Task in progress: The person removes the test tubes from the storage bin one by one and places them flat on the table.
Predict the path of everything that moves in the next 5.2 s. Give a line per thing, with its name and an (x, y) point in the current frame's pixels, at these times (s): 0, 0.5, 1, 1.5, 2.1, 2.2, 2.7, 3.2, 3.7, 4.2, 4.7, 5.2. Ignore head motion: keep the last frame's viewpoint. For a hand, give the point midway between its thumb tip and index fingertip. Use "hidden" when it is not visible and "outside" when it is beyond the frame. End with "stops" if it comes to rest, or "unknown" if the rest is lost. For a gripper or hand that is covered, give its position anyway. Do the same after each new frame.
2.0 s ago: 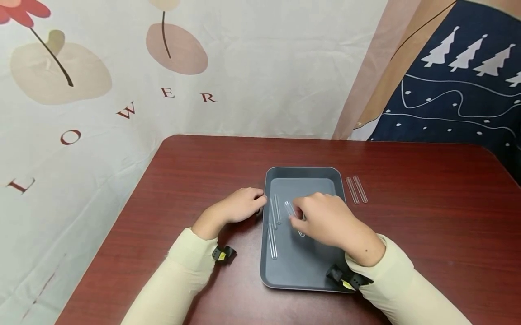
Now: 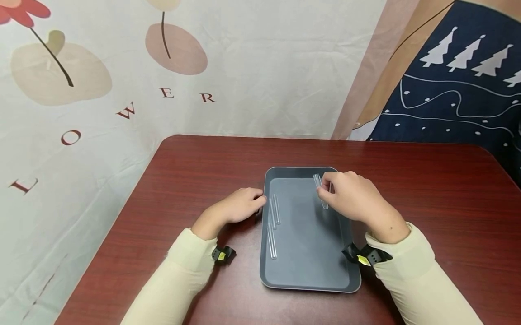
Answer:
clear glass test tube: (321, 191) (329, 186) (343, 183) (349, 183) (349, 189) stops
right hand: (314, 193) (324, 187) (337, 184) (344, 185) (344, 191) (344, 192) (345, 193) (346, 193) (346, 192) (342, 190) (337, 192) (330, 192)

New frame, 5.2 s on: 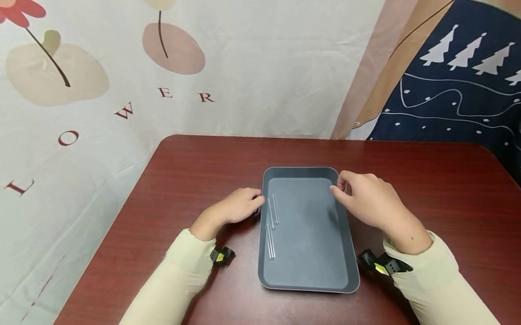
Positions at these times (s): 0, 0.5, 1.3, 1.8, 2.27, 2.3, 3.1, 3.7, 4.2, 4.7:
right hand: (329, 193) (323, 195) (310, 205) (309, 206) (302, 210) (301, 211) (278, 216) (270, 213) stops

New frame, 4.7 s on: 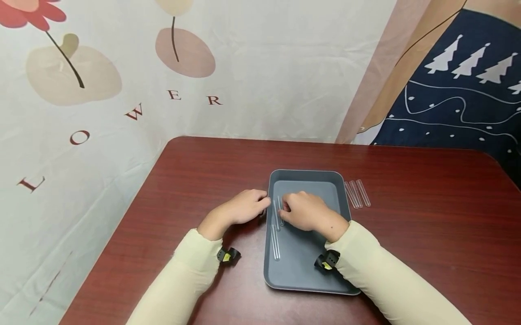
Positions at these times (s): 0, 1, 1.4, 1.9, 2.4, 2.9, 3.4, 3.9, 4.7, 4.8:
clear glass test tube: (281, 211) (284, 212) (286, 206) (292, 202) (307, 199) (325, 198) (341, 194) (356, 188) (370, 186) (371, 186)
right hand: (277, 214) (279, 215) (283, 211) (290, 208) (305, 207) (322, 205) (337, 202) (352, 195) (363, 191) (365, 192)

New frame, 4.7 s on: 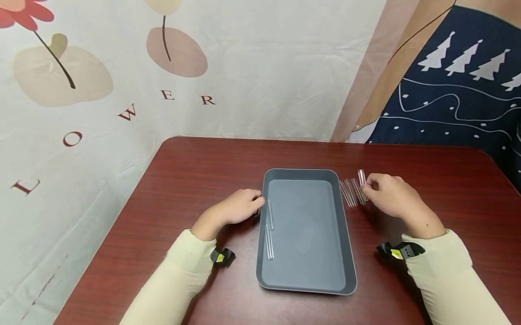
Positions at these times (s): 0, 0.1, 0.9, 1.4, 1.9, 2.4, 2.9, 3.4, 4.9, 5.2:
right hand: (358, 189) (359, 191) (363, 196) (362, 196) (362, 197) (360, 193) (353, 193) (338, 201) (285, 217) (277, 216)

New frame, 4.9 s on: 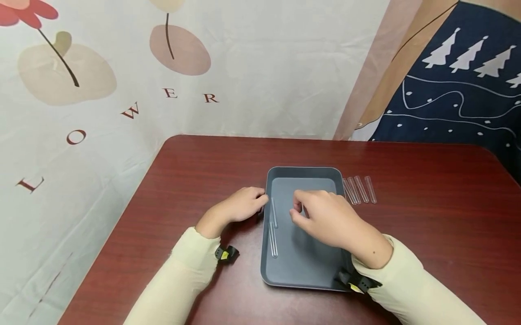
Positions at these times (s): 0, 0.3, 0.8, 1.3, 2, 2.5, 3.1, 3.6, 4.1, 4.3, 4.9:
clear glass test tube: (274, 212) (274, 212) (274, 212) (274, 212) (273, 212) (274, 212) (276, 213) (279, 211) (283, 209) (289, 203) (304, 198)
right hand: (289, 215) (281, 214) (273, 214) (270, 215) (268, 217) (270, 219) (272, 219) (274, 217) (279, 216) (284, 211) (300, 207)

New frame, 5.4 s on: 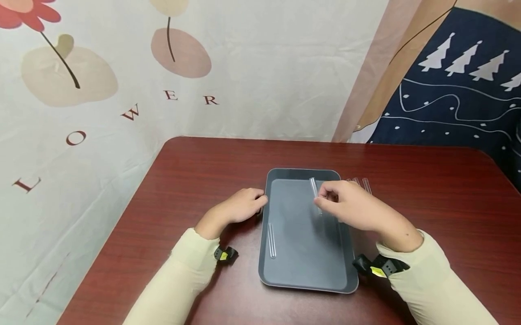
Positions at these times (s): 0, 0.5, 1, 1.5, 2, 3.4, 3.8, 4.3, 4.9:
clear glass test tube: (317, 195) (330, 192) (341, 190) (351, 186) (366, 183) (376, 189) (375, 191) stops
right hand: (312, 206) (324, 202) (335, 199) (345, 193) (360, 188) (370, 197) (371, 197) (371, 196) (367, 193)

